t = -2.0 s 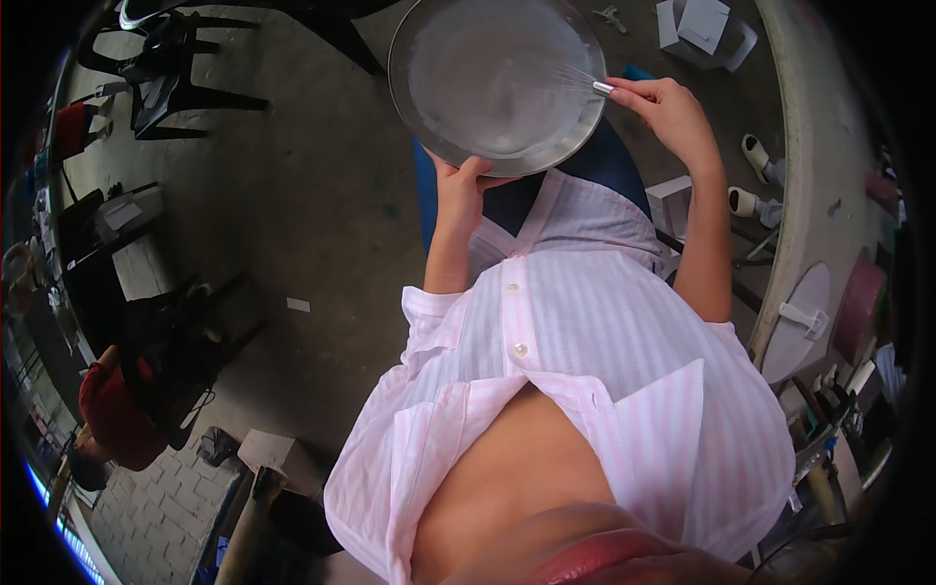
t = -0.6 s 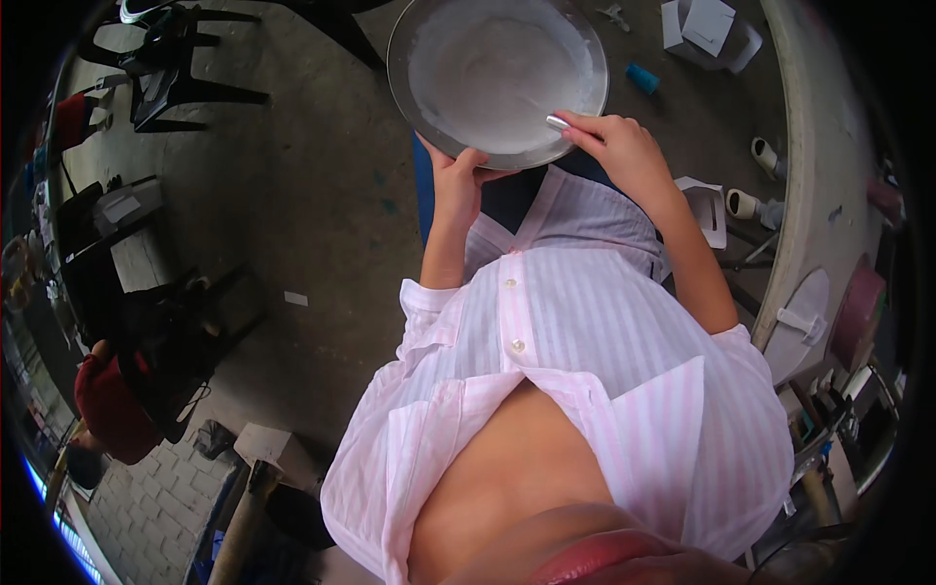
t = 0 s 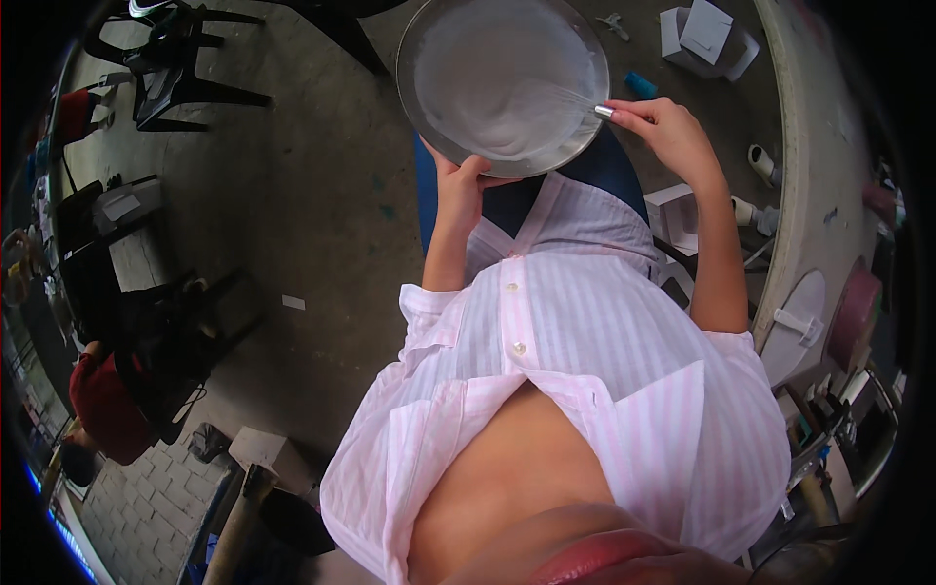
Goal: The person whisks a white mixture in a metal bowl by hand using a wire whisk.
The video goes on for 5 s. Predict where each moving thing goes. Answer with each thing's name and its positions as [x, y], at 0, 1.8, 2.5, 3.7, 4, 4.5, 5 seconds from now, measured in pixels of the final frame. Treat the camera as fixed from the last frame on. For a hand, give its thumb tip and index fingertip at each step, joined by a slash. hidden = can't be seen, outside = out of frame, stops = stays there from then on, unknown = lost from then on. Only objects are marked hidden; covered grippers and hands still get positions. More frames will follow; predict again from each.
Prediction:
wire whisk: [588, 105] [567, 132] [593, 80] [585, 68] [576, 106] [547, 107] [568, 74]
left hand: [486, 157]/[454, 118] [486, 153]/[449, 112] [486, 155]/[450, 113] [484, 147]/[449, 105] [486, 151]/[450, 109] [480, 144]/[441, 104] [484, 143]/[444, 100]
right hand: [614, 116]/[610, 110] [617, 113]/[614, 105] [607, 88]/[602, 77] [594, 120]/[589, 110] [599, 95]/[594, 89] [588, 116]/[579, 106] [580, 103]/[571, 91]

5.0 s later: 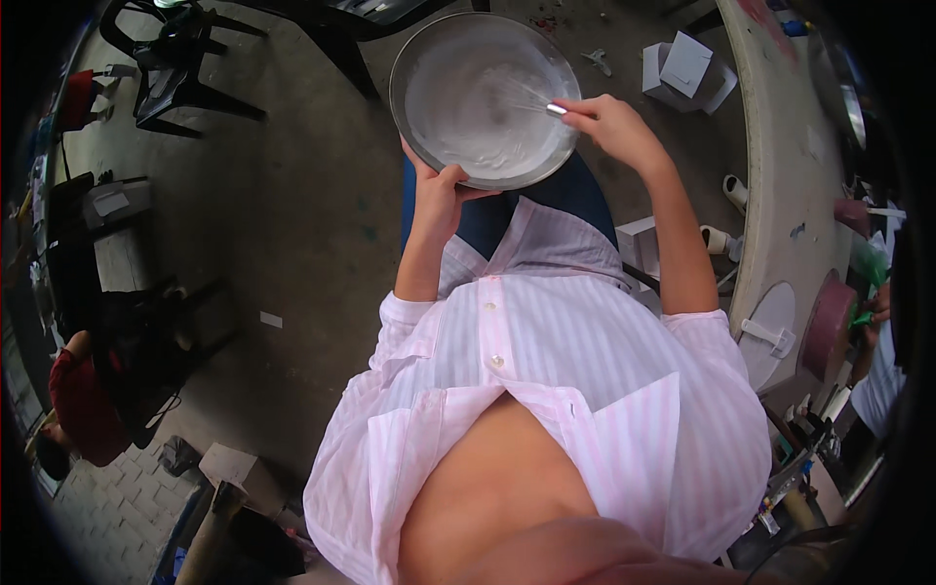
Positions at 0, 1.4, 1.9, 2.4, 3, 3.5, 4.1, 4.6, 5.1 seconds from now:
metal mixing bowl: [486, 101] [500, 143] stops
wire whisk: [544, 105] [575, 103] [547, 86] [540, 89] [557, 108] [566, 119] [574, 159] [491, 194] [474, 159]
left hand: [464, 168]/[430, 126] [452, 209]/[410, 155] [446, 205]/[408, 153] [445, 205]/[410, 154] [445, 204]/[409, 154] [445, 198]/[412, 151] [547, 191]/[524, 113] [421, 190]/[466, 187] [440, 163]/[439, 141]
right hand: [554, 132]/[547, 121] [636, 45]/[625, 87] [619, 31]/[606, 75] [637, 31]/[618, 72] [619, 13]/[612, 53] [618, 34]/[621, 75] [599, 144]/[558, 158] [596, 139]/[586, 117] [581, 112]/[597, 83]

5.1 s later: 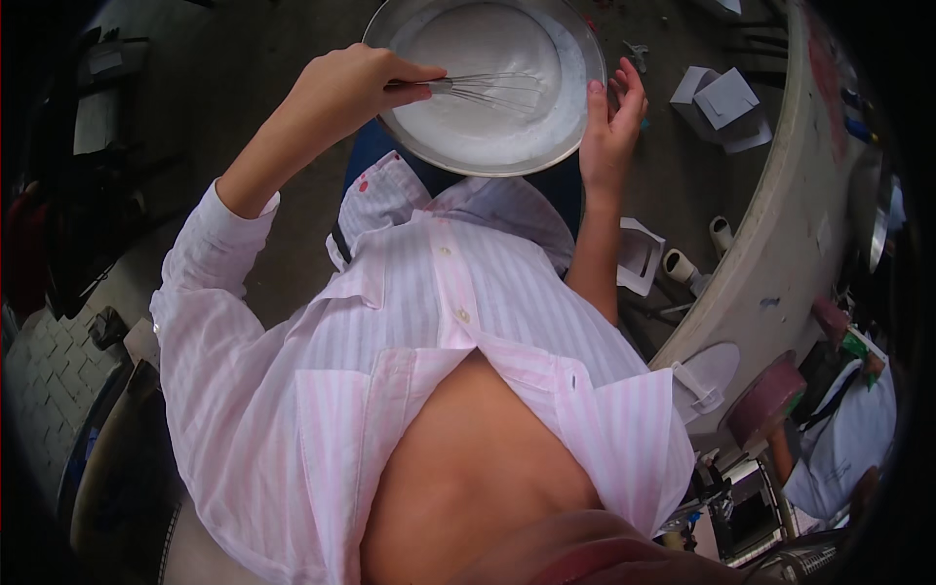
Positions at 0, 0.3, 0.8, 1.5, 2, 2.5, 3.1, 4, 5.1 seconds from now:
metal mixing bowl: [484, 76] [480, 83] [479, 87] [476, 86] [475, 85] [475, 85] [474, 80] [467, 75] [464, 76]
wire whisk: [450, 86] [434, 101] [427, 105] [408, 112] [395, 97] [418, 88] [411, 52] [436, 106] [440, 104]
left hand: [411, 79]/[422, 58] [393, 98]/[406, 75] [408, 98]/[418, 81] [381, 100]/[391, 81] [396, 97]/[401, 80] [405, 89]/[410, 70] [400, 81]/[411, 62] [412, 89]/[426, 71] [415, 104]/[425, 83]
right hand: [590, 82]/[623, 63] [579, 79]/[597, 62] [580, 83]/[594, 66] [577, 81]/[590, 64] [573, 78]/[591, 63] [569, 77]/[586, 68] [572, 76]/[588, 61] [578, 66]/[584, 57] [583, 68]/[579, 57]

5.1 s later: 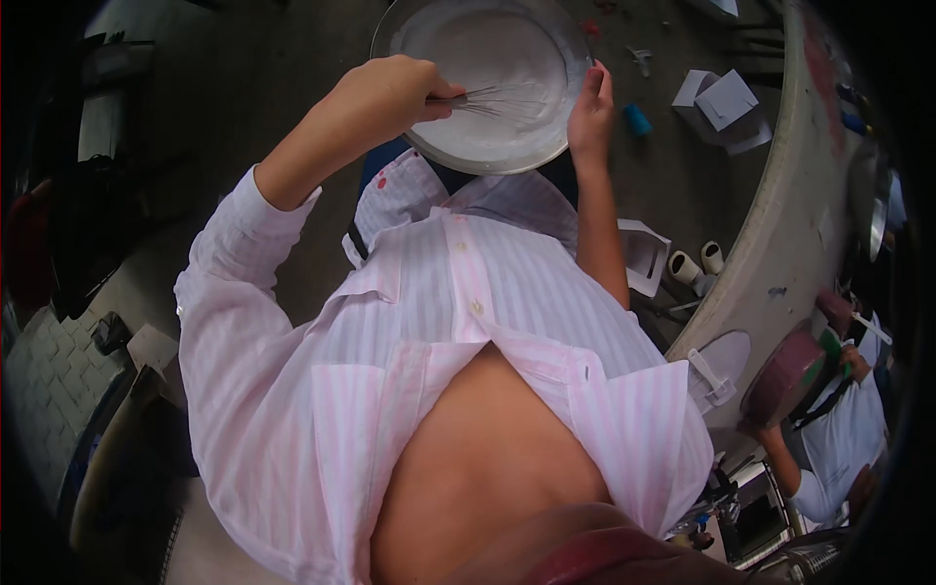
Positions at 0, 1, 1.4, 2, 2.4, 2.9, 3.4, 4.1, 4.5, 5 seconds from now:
wire whisk: [462, 101] [438, 68] [433, 98] [420, 73] [438, 91] [442, 64] [447, 55] [404, 67] [429, 101] [449, 93]
left hand: [439, 100]/[448, 80] [420, 76]/[425, 56] [409, 89]/[413, 73] [408, 75]/[405, 59] [410, 91]/[415, 73] [417, 85]/[423, 72] [416, 83]/[427, 68] [394, 68]/[395, 54] [399, 90]/[409, 78] [414, 80]/[432, 62]
right hand: [597, 70]/[591, 60] [594, 71]/[587, 61] [587, 71]/[583, 63] [582, 69]/[590, 60] [581, 68]/[589, 60] [583, 68]/[588, 59] [579, 71]/[585, 62] [576, 70]/[582, 65] stops

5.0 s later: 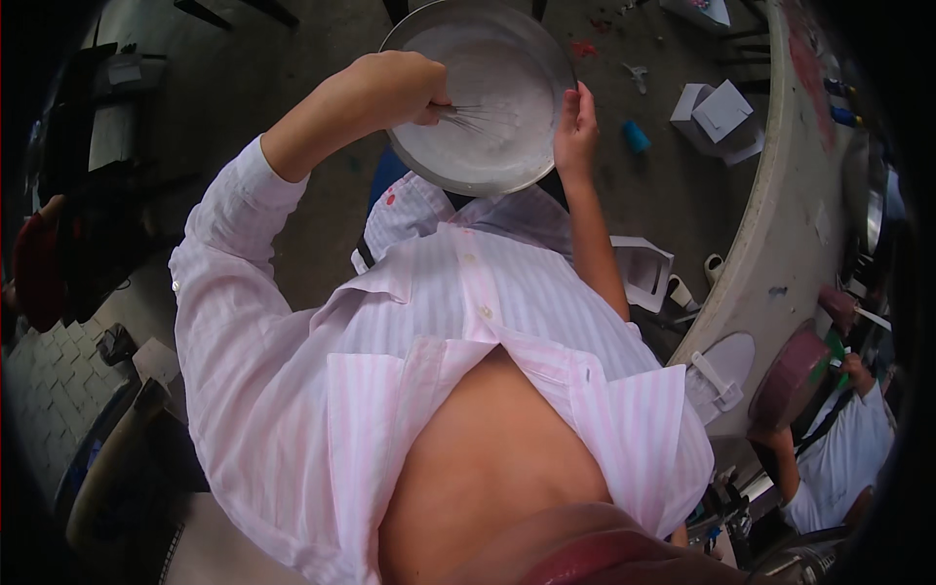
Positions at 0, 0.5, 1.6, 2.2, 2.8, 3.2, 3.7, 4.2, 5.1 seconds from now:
metal mixing bowl: [475, 97] [480, 93] [479, 96] [477, 99] [492, 95] [493, 88] [493, 88] [501, 89] [506, 90]
wire whisk: [453, 113] [451, 72] [425, 132] [418, 140] [454, 119] [449, 97] [511, 98] [578, 147] [587, 95]
left hand: [421, 100]/[437, 84] [421, 104]/[437, 87] [404, 132]/[408, 117] [400, 145]/[404, 131] [427, 145]/[429, 120] [429, 123]/[426, 105] [476, 169]/[472, 120] [434, 58]/[419, 31] [422, 88]/[418, 62]
right hand: [567, 91]/[575, 84] [568, 92]/[577, 85] [570, 91]/[577, 84] [576, 91]/[576, 84] [602, 82]/[602, 71] [554, 98]/[558, 99] [494, 125]/[491, 132] [607, 157]/[615, 158] [593, 116]/[616, 123]

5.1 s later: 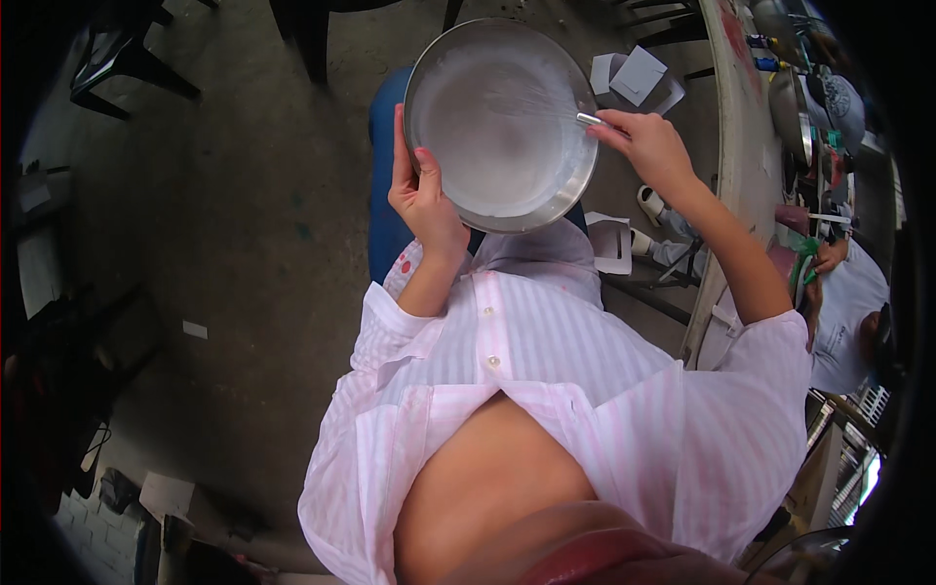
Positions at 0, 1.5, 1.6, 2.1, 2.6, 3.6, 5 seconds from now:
wire whisk: [573, 116] [585, 127] [575, 100] [569, 142] [570, 158] [580, 146] [584, 136]
left hand: [424, 142]/[405, 110] [434, 138]/[406, 105] [436, 137]/[411, 102] [437, 136]/[410, 103] [432, 135]/[404, 103] [435, 134]/[410, 103] [443, 132]/[416, 100]
right hand: [589, 138]/[601, 135] [601, 129]/[616, 128] [592, 116]/[602, 113] [585, 147]/[596, 148] [587, 162]/[594, 165] [591, 150]/[616, 157] [593, 130]/[621, 140]

